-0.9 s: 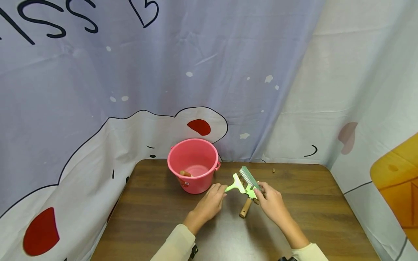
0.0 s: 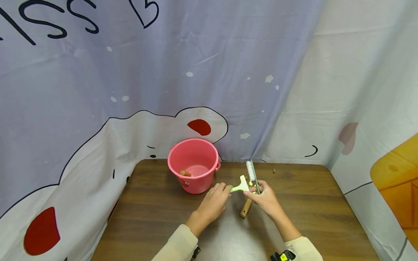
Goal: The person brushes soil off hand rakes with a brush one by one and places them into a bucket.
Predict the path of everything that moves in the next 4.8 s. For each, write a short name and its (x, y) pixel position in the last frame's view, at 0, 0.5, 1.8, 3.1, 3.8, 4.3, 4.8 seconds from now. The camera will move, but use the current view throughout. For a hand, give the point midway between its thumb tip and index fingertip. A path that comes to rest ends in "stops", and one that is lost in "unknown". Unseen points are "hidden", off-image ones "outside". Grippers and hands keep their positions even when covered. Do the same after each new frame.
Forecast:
green scrub brush: (253, 177) (256, 175) (250, 183) (256, 181) (251, 182) (252, 183) (258, 185)
left hand: (230, 189) (226, 191) (222, 189) (223, 189) stops
right hand: (248, 186) (253, 184) (255, 189) (260, 188) (256, 190) (257, 191) (262, 192)

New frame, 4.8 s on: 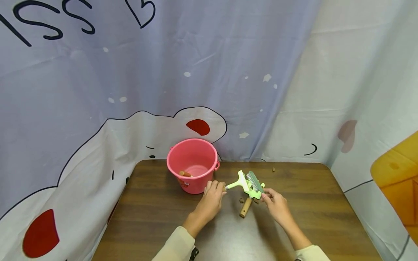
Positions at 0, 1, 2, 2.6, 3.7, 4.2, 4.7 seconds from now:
green scrub brush: (257, 184) (251, 183) (266, 188) (271, 188) (275, 189) stops
light green T-shaped hand rake: (235, 184) (233, 185) (219, 176) (196, 164) (199, 159) (199, 161) (199, 172)
left hand: (225, 188) (223, 189) (209, 183) (189, 175) (193, 168) stops
right hand: (261, 191) (255, 190) (270, 195) (275, 195) (279, 196) stops

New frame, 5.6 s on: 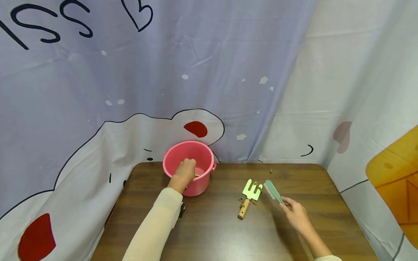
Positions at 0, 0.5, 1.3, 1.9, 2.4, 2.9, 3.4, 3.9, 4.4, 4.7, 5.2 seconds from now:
light green three-pronged garden fork with wooden handle: (249, 199) (249, 199) (249, 199) (249, 199) (249, 199) (249, 198) (249, 199) (246, 196) (242, 194) (240, 192) (236, 189)
left hand: (195, 171) (200, 161) (225, 174) (234, 189) (240, 196) (246, 202) (245, 204) (241, 200) (236, 194) (234, 194) (232, 189)
right hand: (279, 201) (279, 199) (279, 197) (283, 199) (284, 201) (283, 205) stops

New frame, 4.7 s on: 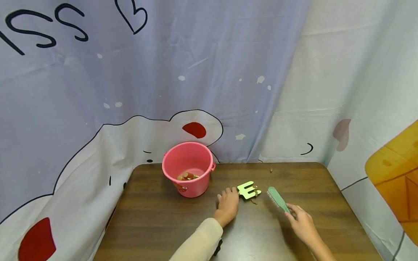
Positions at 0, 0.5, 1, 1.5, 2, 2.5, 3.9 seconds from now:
green scrub brush: (278, 199) (278, 199) (276, 197) (263, 186) (247, 182) (239, 183) (255, 183)
light green three-pronged garden fork with wooden handle: (240, 192) (236, 189) (232, 185) stops
left hand: (234, 194) (232, 189) (225, 188) (221, 185) (220, 183) stops
right hand: (284, 208) (283, 208) (281, 203) (268, 190) (252, 187) (245, 189) (260, 189)

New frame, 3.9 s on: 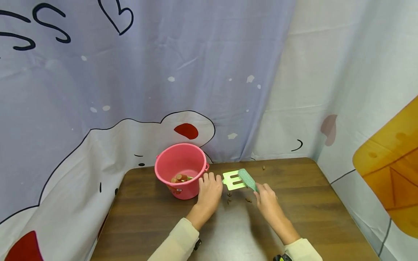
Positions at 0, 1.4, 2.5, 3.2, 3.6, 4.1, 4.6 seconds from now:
green scrub brush: (249, 181) (239, 185) (242, 182) (253, 179) (253, 177) (240, 184) (236, 184)
right hand: (254, 187) (244, 191) (248, 189) (257, 186) (257, 184) (245, 190) (241, 191)

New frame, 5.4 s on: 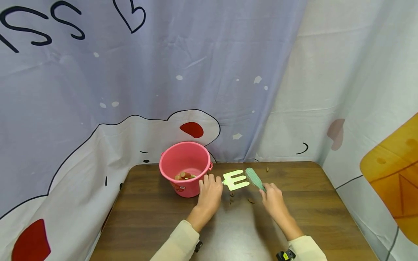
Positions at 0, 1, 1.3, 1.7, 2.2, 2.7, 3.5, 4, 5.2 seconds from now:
green scrub brush: (256, 180) (241, 182) (243, 182) (252, 179) (261, 178) (263, 177) (265, 178) (265, 178) (244, 180)
right hand: (260, 187) (247, 189) (249, 188) (257, 186) (265, 184) (267, 184) (269, 184) (270, 185) (250, 187)

